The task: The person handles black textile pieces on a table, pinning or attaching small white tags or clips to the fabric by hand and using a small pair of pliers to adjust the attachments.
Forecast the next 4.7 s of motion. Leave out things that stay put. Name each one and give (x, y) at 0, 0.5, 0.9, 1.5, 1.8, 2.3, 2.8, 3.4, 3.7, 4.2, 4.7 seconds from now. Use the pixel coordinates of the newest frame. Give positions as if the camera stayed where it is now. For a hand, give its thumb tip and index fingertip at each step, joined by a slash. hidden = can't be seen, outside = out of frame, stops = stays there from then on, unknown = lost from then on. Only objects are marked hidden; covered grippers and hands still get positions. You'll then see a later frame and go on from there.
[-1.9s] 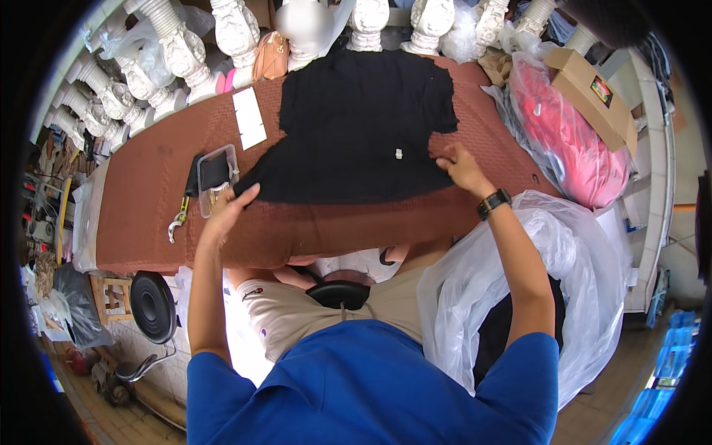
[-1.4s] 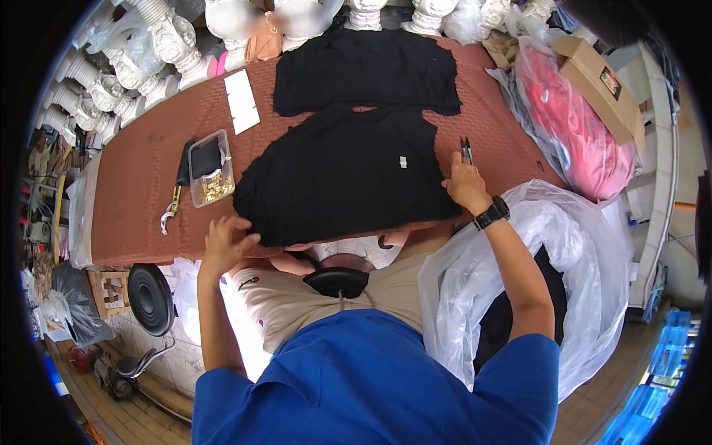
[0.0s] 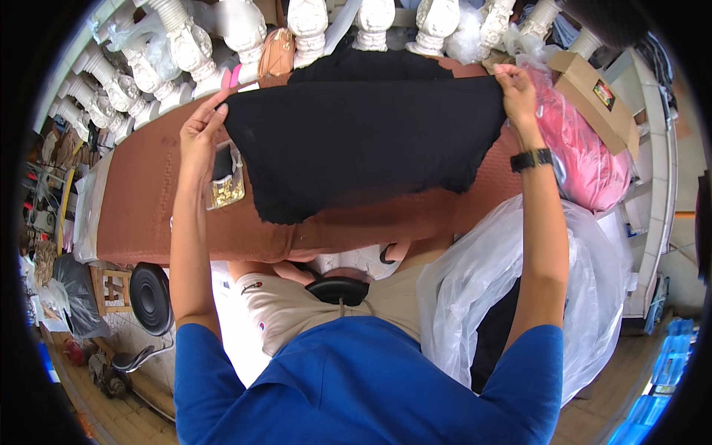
black fabric panel: (362, 142) (356, 140) (353, 189) (344, 186) stops
small white tag: (408, 142) (402, 130) (400, 189) (400, 189) (399, 190) (401, 191) (398, 191) (335, 162) (251, 179) (252, 167) hidden
left hand: (225, 111)/(226, 95) (234, 175)/(236, 152) (252, 238)/(259, 221) (399, 196)/(396, 178) (401, 201)/(397, 178) (402, 201)/(396, 180) (397, 204)/(395, 191) (356, 208)/(351, 191) (352, 214)/(345, 195) stops
right hand: (495, 65)/(499, 67) (471, 137)/(469, 135) (451, 223)/(453, 219) (404, 184)/(401, 179) (402, 185)/(402, 183) (404, 188)/(405, 184) (404, 190)/(405, 188) (337, 161)/(339, 156) (252, 180)/(256, 175) (256, 172)/(260, 165) (359, 155)/(371, 139)

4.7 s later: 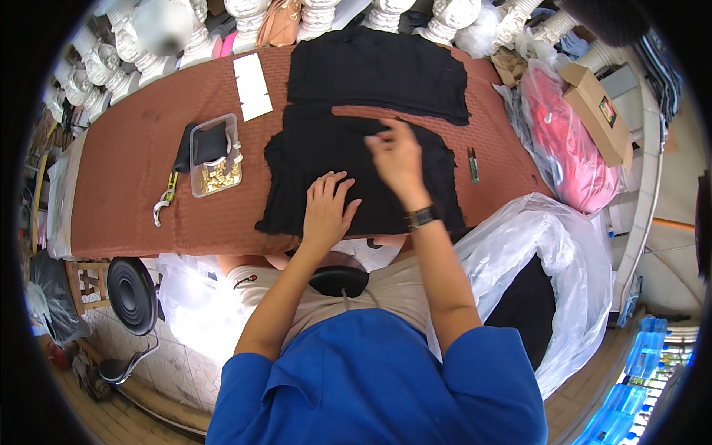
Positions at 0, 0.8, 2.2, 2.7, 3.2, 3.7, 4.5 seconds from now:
black fabric panel: (362, 176) (365, 156) (322, 158) (393, 151) (408, 72) (408, 54) (415, 54)
left hand: (357, 201)/(352, 181) (362, 181)/(358, 168) (242, 150)/(275, 135) (244, 86)/(294, 84) (262, 14)/(261, 19) outside outside
right hand: (372, 140)/(385, 123) (341, 206)/(339, 187) (475, 119)/(457, 118) (530, 70)/(510, 66) (542, 55)/(534, 57) (548, 51)/(543, 40) (544, 67)/(546, 53)

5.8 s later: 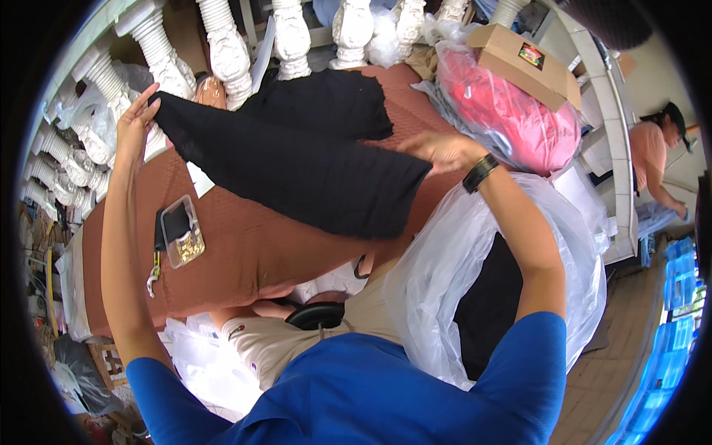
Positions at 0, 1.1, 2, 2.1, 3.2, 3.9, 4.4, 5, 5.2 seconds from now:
black fabric panel: (300, 172) (306, 189) (296, 62) (301, 82) (309, 116) stops
black fabric panel: (489, 300) (489, 300) (489, 300) (489, 300) (489, 300) (489, 300) (489, 300) (489, 300) (500, 320)
left hand: (158, 101)/(158, 85) (153, 173)/(153, 158) (205, 105)/(203, 105) (219, 124)/(217, 124) (249, 252)/(248, 248) (241, 283)/(237, 277) (243, 289)/(239, 280) (230, 287)/(230, 278) (230, 284)/(229, 277)
right hand: (406, 163)/(391, 161) (466, 147)/(462, 130) (412, 54)/(406, 49) (412, 79)/(404, 73) (274, 209)/(268, 200) (269, 216)/(270, 212) (379, 215)/(377, 197) (495, 317)/(502, 315) (495, 318)/(504, 317)

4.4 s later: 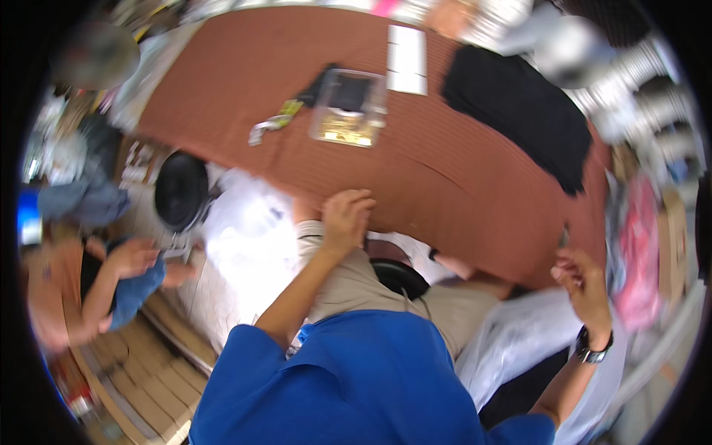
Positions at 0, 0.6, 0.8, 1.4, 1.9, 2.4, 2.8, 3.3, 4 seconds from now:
black fabric panel: (525, 389) (525, 389) (527, 391) (556, 411) (600, 313) (518, 258) (523, 235) (550, 295) (477, 204)
left hand: (365, 211)/(370, 201) (359, 202)/(363, 192) (362, 200)/(364, 191) (468, 325)/(481, 318) (552, 262)/(557, 244) (583, 213)/(574, 207) (438, 194)/(437, 172) (389, 90)/(404, 80) (399, 168)/(396, 146)
right hand: (557, 272)/(562, 256) (520, 388)/(526, 390) (522, 389)/(527, 394) (611, 407)/(603, 405) (669, 280)/(678, 268) (591, 187)/(553, 151) (619, 191)/(619, 178) (650, 235)/(656, 218) (542, 208)/(550, 205)

